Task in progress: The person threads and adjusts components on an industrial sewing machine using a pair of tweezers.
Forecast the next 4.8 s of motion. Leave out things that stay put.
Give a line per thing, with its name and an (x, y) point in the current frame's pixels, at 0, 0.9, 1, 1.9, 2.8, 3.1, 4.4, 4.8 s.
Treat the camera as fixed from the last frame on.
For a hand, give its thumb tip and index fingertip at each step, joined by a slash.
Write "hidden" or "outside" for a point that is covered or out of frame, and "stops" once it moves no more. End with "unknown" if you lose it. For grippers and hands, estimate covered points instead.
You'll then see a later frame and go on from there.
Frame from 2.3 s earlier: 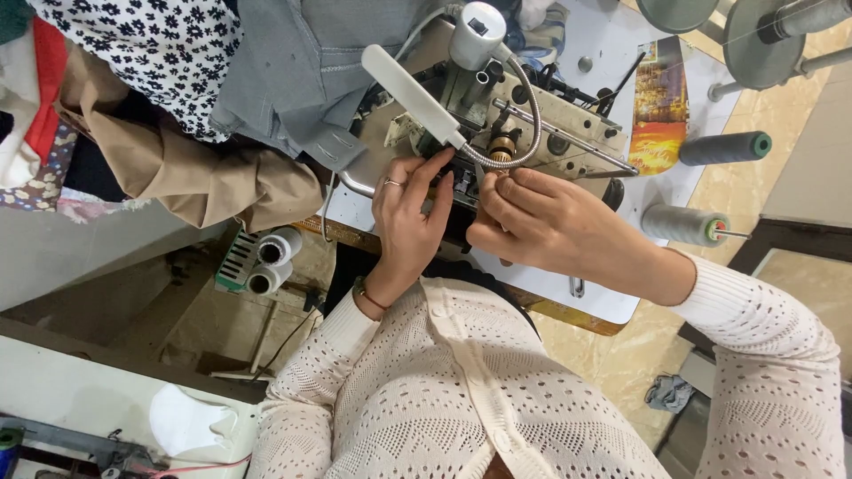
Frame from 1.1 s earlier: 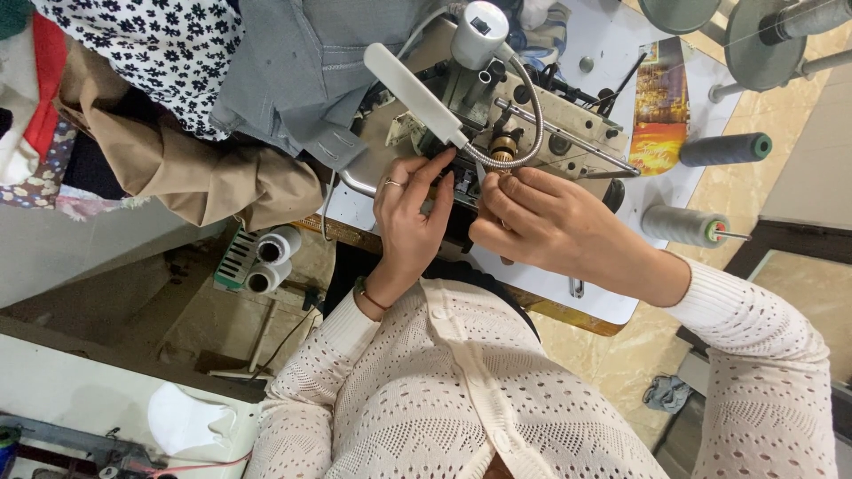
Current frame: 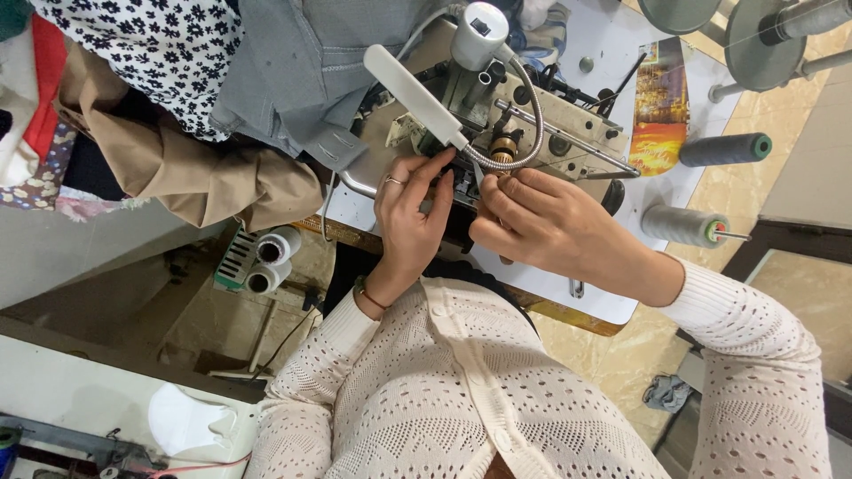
metal tweezers: (479, 176) (480, 175) (479, 175) (480, 170) (482, 168) (485, 165) (520, 210) (522, 225)
left hand: (446, 168)/(453, 146) (443, 166)/(446, 149) (439, 161)/(440, 145) (448, 141)/(452, 141) (448, 138)/(456, 138) (448, 131)/(446, 136) (452, 172)/(456, 172) (444, 175)/(447, 173)
right hand: (486, 195)/(487, 213) (483, 194)/(482, 209) (482, 193)/(483, 210) (480, 191)/(484, 207) (484, 193)/(488, 206) (483, 199)/(489, 201) (515, 202)/(527, 208) (512, 212)/(524, 219)

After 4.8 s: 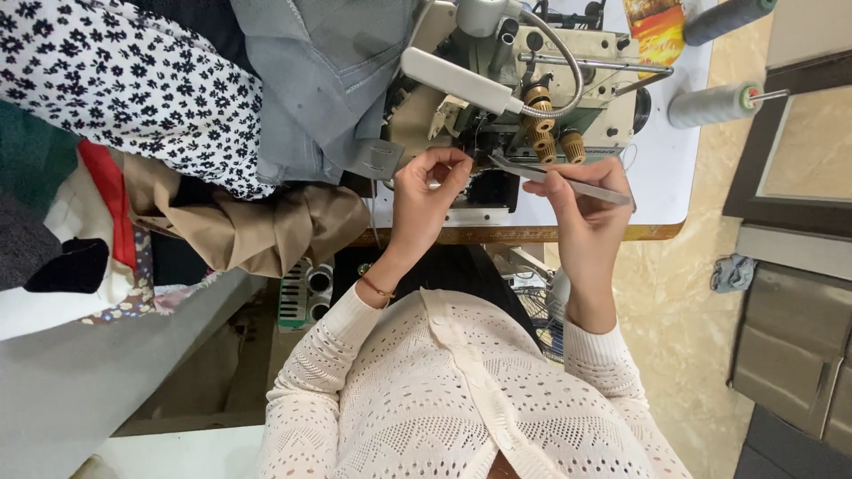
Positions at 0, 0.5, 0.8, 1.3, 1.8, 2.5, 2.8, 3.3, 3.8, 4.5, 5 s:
metal tweezers: (562, 182) (551, 188) (550, 186) (564, 189) (566, 187) (542, 172) (543, 172) (540, 169) (533, 168) (539, 165) (537, 173)
left hand: (468, 164)/(469, 160) (473, 166)/(473, 162) (472, 166)/(473, 164) (476, 161)/(475, 153) (481, 166)/(479, 141) (515, 173)/(509, 124) (501, 163)/(509, 133) (494, 162)/(505, 131) (482, 160)/(493, 135) (498, 165)/(490, 121) (480, 151)/(512, 108)
right hand: (548, 174)/(561, 176) (534, 180)/(547, 180) (534, 178)/(546, 178) (561, 180)/(569, 185) (565, 175)/(571, 182) (538, 167)/(544, 175) (539, 165)/(546, 170) (537, 163)/(543, 168) stops

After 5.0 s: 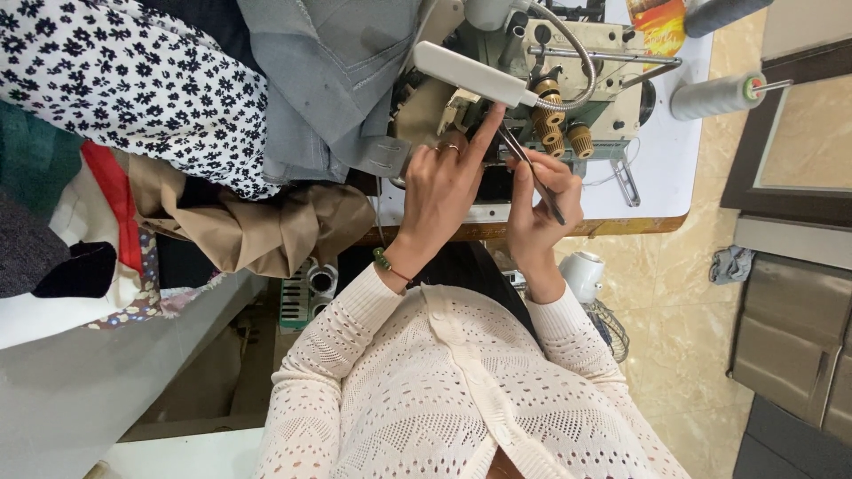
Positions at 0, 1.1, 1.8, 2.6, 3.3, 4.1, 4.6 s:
metal tweezers: (530, 170) (514, 158) (501, 151) (504, 160) (521, 155) (523, 152) (526, 150)
left hand: (473, 149)/(503, 105) (461, 174)/(463, 127) (447, 185)/(452, 146) (448, 175)/(455, 140) (454, 175)/(462, 141) stops
right hand: (524, 162)/(531, 169) (511, 155)/(520, 159) (496, 153)/(503, 158) (503, 164)/(510, 169) (524, 154)/(531, 162) (529, 150)/(531, 157) (532, 149)/(536, 155)

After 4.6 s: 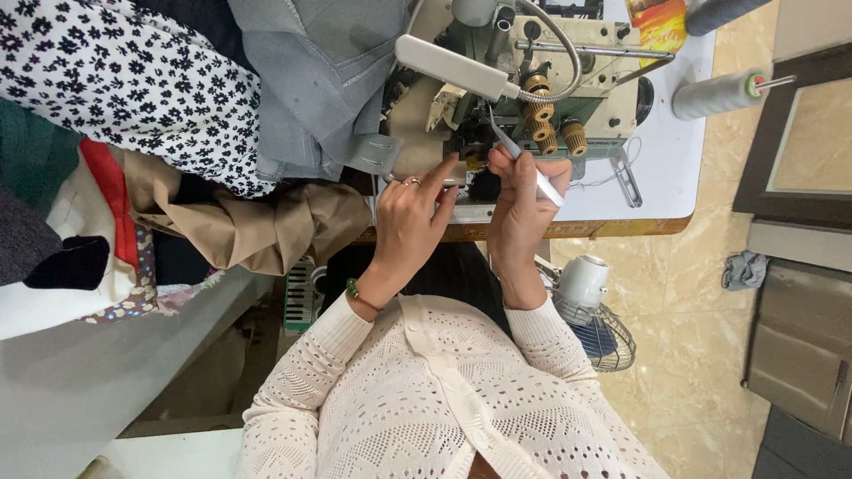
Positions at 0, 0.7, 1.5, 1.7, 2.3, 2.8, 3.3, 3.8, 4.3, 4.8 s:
metal tweezers: (523, 160) (507, 169) (514, 199) (531, 209) (528, 198) (529, 192) (529, 158) (524, 153) stops
left hand: (453, 187)/(460, 156) (453, 188)/(460, 159) (482, 138)/(486, 136) (463, 150)/(475, 143) (469, 149)/(484, 136) (472, 147)/(487, 132) (477, 156)/(485, 145) (474, 155)/(484, 143) (471, 150)/(477, 132) (483, 134)/(477, 96)
right hand: (528, 159)/(533, 165) (507, 168)/(518, 177) (505, 196)/(512, 201) (532, 208)/(539, 212) (526, 194)/(541, 204) (527, 187)/(541, 200) (525, 155)/(533, 164) (523, 152)/(530, 157) stops

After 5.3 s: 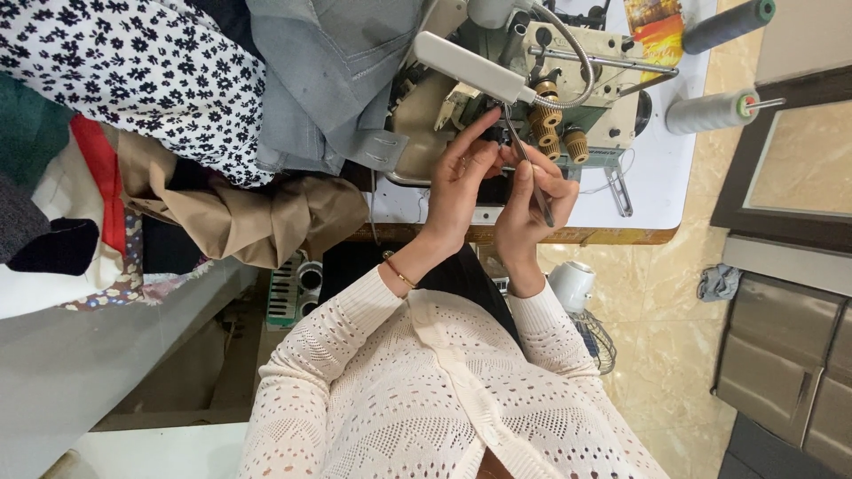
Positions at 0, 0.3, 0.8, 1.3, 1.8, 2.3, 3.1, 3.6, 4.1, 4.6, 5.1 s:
metal tweezers: (527, 165) (527, 165) (523, 165) (521, 165) (518, 165) (510, 162) (512, 178) (512, 233) (524, 232) (514, 173) (511, 172)
left hand: (493, 145)/(493, 110) (497, 144)/(497, 108) (493, 149)/(491, 113) (489, 151)/(490, 121) (485, 152)/(490, 128) (476, 156)/(481, 134) (469, 149)/(474, 133) (492, 148)/(498, 145) (491, 140)/(498, 136) (490, 136)/(496, 142) (493, 136)/(496, 148)
right hand: (527, 166)/(534, 168) (526, 164)/(532, 168) (523, 164)/(530, 167) (515, 165)/(526, 171) (516, 164)/(525, 170) (507, 162)/(514, 167) (513, 179)/(516, 179) (505, 227)/(514, 233) (520, 231)/(528, 236) (514, 173)/(516, 183) (507, 170)/(509, 178)

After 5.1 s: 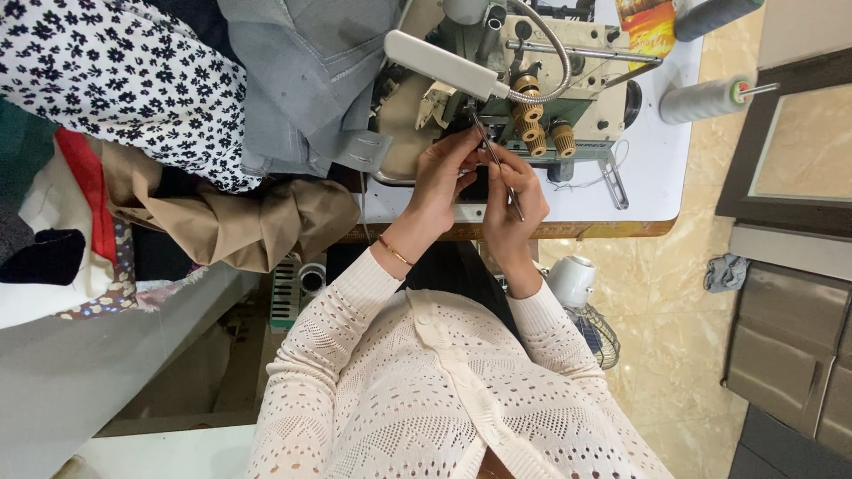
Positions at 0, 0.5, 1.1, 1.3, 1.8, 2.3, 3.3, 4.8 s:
metal tweezers: (498, 164) (500, 164) (499, 167) (498, 166) (503, 171) (502, 201) (485, 170) (484, 165)
right hand: (494, 162)/(495, 169) (499, 168)/(501, 169) (497, 170)/(497, 175) (495, 168)/(496, 176) (499, 171)/(504, 174) (542, 240)/(491, 183) (490, 165)/(479, 156) (489, 164)/(482, 157)

